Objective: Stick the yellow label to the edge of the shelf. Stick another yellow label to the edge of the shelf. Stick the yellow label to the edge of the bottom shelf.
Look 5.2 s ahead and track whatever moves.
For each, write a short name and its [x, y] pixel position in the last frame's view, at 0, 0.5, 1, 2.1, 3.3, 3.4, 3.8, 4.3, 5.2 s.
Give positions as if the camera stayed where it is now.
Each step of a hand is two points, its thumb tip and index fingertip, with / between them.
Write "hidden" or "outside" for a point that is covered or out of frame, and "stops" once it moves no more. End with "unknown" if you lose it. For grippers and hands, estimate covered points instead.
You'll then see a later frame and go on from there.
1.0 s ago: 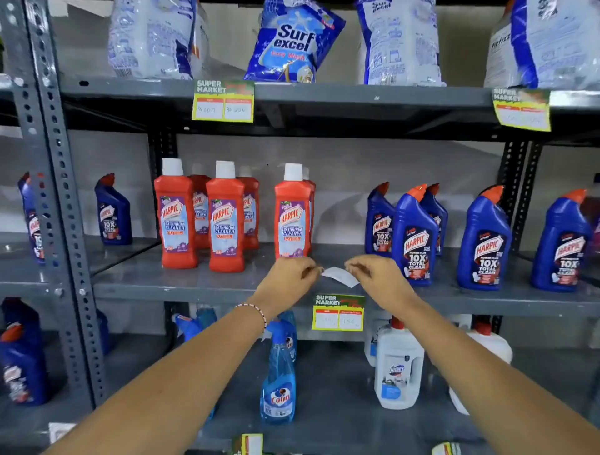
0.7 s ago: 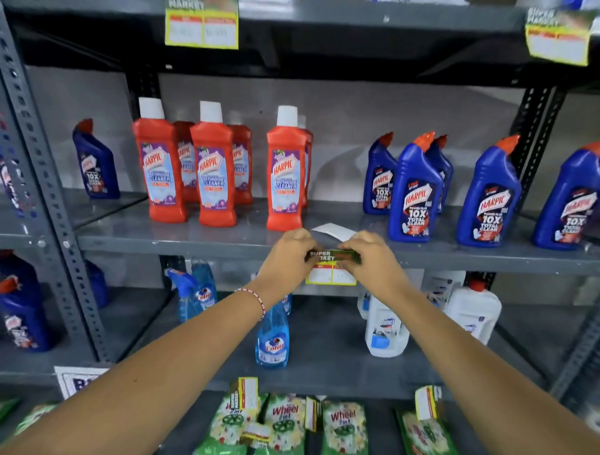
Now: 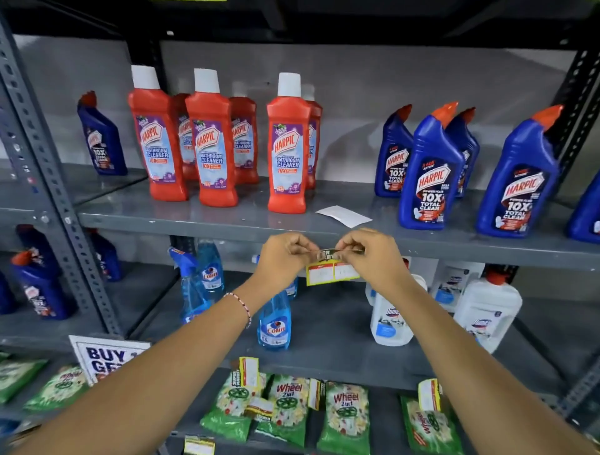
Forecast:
yellow supermarket price label: [332, 268] [250, 266] [215, 250] [212, 248] [212, 248] [212, 248] [212, 248] [212, 248] hidden
yellow price label with white back: [344, 216] [344, 216] [344, 216] [341, 211] [485, 280] [487, 280] [495, 273] [492, 270] hidden
yellow price label marked 100 and 80: [430, 394] [430, 394] [430, 394] [430, 394] [430, 394] [430, 394] [430, 394] [430, 394] [445, 402]
left hand: [319, 258]/[316, 254] [235, 254]/[228, 247] [198, 234]/[187, 232] [309, 217]/[317, 201] [492, 264]/[482, 272] [491, 261]/[480, 271] [499, 253]/[487, 263] [482, 252]/[458, 273] [443, 391]/[445, 390]
right hand: [339, 257]/[339, 251] [263, 251]/[261, 246] [219, 233]/[218, 229] [337, 220]/[356, 210] [507, 268]/[513, 261] [510, 266]/[518, 259] [517, 259]/[531, 254] [534, 254]/[550, 255] [436, 399]/[438, 401]

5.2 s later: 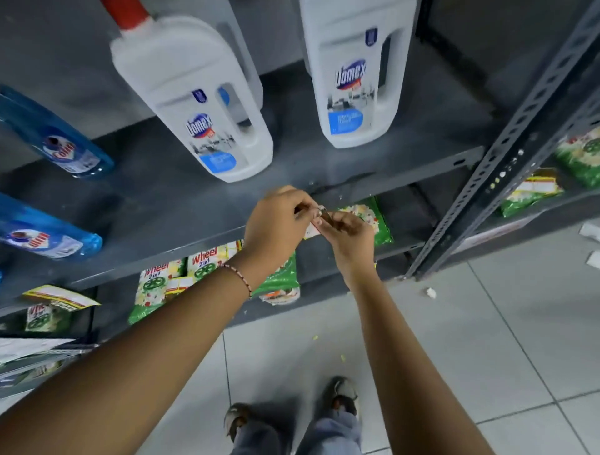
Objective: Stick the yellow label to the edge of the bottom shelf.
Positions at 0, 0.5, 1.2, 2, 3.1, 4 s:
yellow price label marked 100 and 80: [314, 226] [316, 237] [305, 229] [177, 270] hidden hidden
yellow supermarket price label: [61, 297] [61, 297] [61, 297] [61, 297] [42, 319] [47, 315]
left hand: [312, 211]/[317, 208] [301, 229]/[297, 231] [286, 220]/[288, 236] [49, 316]/[55, 319] [28, 311]/[25, 307] [32, 302]/[18, 325]
right hand: [314, 220]/[318, 221] [328, 221]/[332, 213] [328, 205]/[347, 207] [85, 290]/[79, 283] [45, 304]/[54, 301] [47, 293]/[84, 301]

